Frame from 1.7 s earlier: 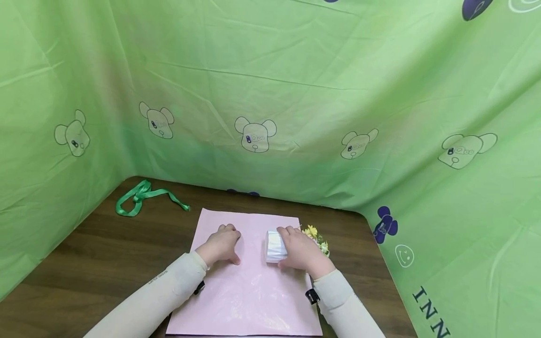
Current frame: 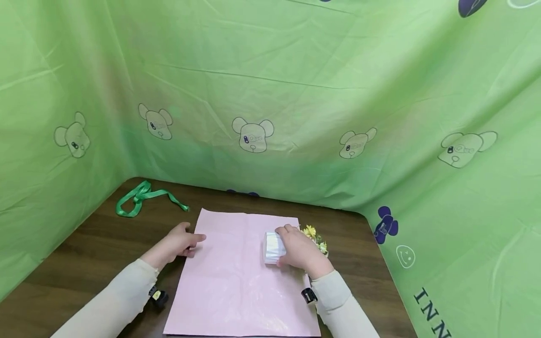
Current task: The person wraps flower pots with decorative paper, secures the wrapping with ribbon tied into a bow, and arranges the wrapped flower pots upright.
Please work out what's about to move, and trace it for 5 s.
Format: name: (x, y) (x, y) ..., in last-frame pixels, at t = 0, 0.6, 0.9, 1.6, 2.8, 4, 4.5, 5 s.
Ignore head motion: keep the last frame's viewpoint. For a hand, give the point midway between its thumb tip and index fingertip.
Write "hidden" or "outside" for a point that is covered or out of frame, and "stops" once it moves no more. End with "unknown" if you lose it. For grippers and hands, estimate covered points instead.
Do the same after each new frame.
pink wrapping paper: (245, 270) (245, 271) (245, 271) (245, 270) (246, 267) (268, 271) (275, 265) (277, 264)
white flower pot with flowers: (282, 246) (282, 247) (282, 247) (282, 247) (283, 246) (283, 245) (296, 256) (310, 268)
left hand: (200, 232) (199, 256) (199, 256) (203, 249) (222, 221) (285, 219) (298, 223) (301, 224)

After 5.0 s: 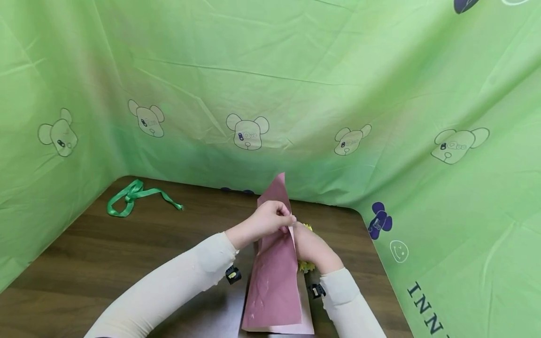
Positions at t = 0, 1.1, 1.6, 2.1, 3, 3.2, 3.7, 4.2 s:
pink wrapping paper: (274, 263) (279, 260) (279, 262) (281, 262) (287, 264) (286, 264) stops
white flower pot with flowers: (306, 266) (314, 257) (312, 258) (312, 233) (312, 236) (311, 236) (314, 243) (313, 235)
left hand: (297, 222) (295, 237) (280, 241) (280, 244) stops
right hand: (286, 238) (306, 228) (308, 233) (308, 252) (317, 267) (318, 265) (320, 238) (288, 242)

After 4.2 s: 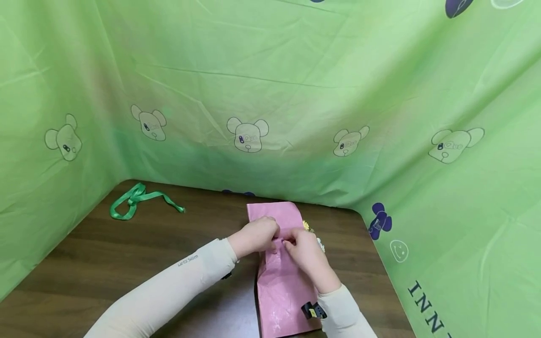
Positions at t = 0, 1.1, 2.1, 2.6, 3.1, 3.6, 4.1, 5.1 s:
pink wrapping paper: (283, 264) (279, 256) (271, 245) (270, 245) (274, 246) (273, 246) (270, 248) (263, 248)
white flower pot with flowers: (313, 235) (302, 224) (286, 214) (288, 215) (289, 216) (285, 215) (277, 214) (264, 214)
left hand: (279, 248) (273, 246) (266, 253) (266, 250) (275, 248) (272, 244) (266, 247) (258, 252)
right hand: (288, 242) (284, 246) (276, 244) (278, 246) (283, 246) (287, 246) (280, 247) (271, 248)

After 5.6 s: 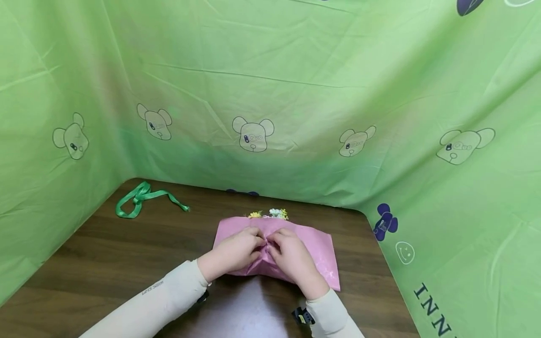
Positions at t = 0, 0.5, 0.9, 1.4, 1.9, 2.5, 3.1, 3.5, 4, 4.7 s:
pink wrapping paper: (267, 249) (267, 248) (266, 249) (263, 247) (263, 247) (263, 247) (262, 247) (262, 245) (258, 246) (257, 246)
left hand: (268, 251) (271, 251) (268, 249) (258, 254) (224, 245) (230, 256) (227, 256) (226, 250) stops

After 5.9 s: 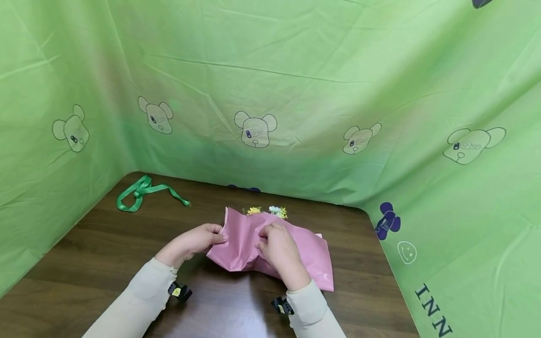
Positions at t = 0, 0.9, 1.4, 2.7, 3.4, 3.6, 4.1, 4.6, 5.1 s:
pink wrapping paper: (256, 244) (255, 245) (254, 245) (253, 249) (255, 249) (255, 250) (260, 253) (263, 254) (267, 252)
white flower pot with flowers: (272, 211) (272, 214) (270, 214) (268, 214) (267, 214) (266, 214) (255, 210) (251, 212) (250, 212)
left hand: (231, 242) (232, 239) (234, 240) (240, 241) (251, 242) (252, 242) (259, 244) (262, 247) (262, 250)
right hand: (263, 242) (262, 243) (262, 243) (259, 244) (259, 244) (260, 244) (265, 245) (268, 243) (276, 233)

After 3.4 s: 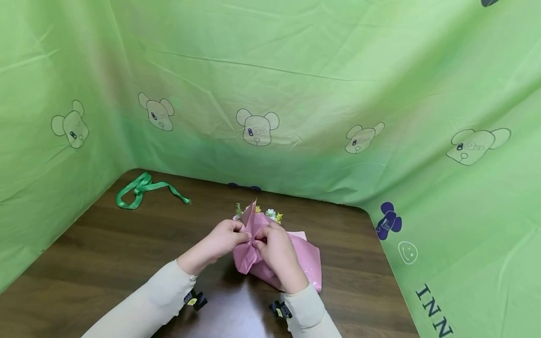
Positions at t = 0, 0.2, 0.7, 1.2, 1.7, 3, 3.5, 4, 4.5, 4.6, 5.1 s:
pink wrapping paper: (256, 249) (256, 250) (262, 253) (265, 253) (268, 251) (258, 247) (256, 246) (252, 245) stops
white flower pot with flowers: (268, 213) (267, 213) (256, 209) (253, 211) (251, 211) (265, 213) stops
left hand: (252, 242) (254, 242) (261, 244) (264, 246) (263, 249) (246, 232) (231, 237) (224, 238) (226, 233) stops
right hand: (260, 243) (261, 243) (267, 244) (269, 243) (277, 233) (263, 247) (265, 245) (261, 243) stops

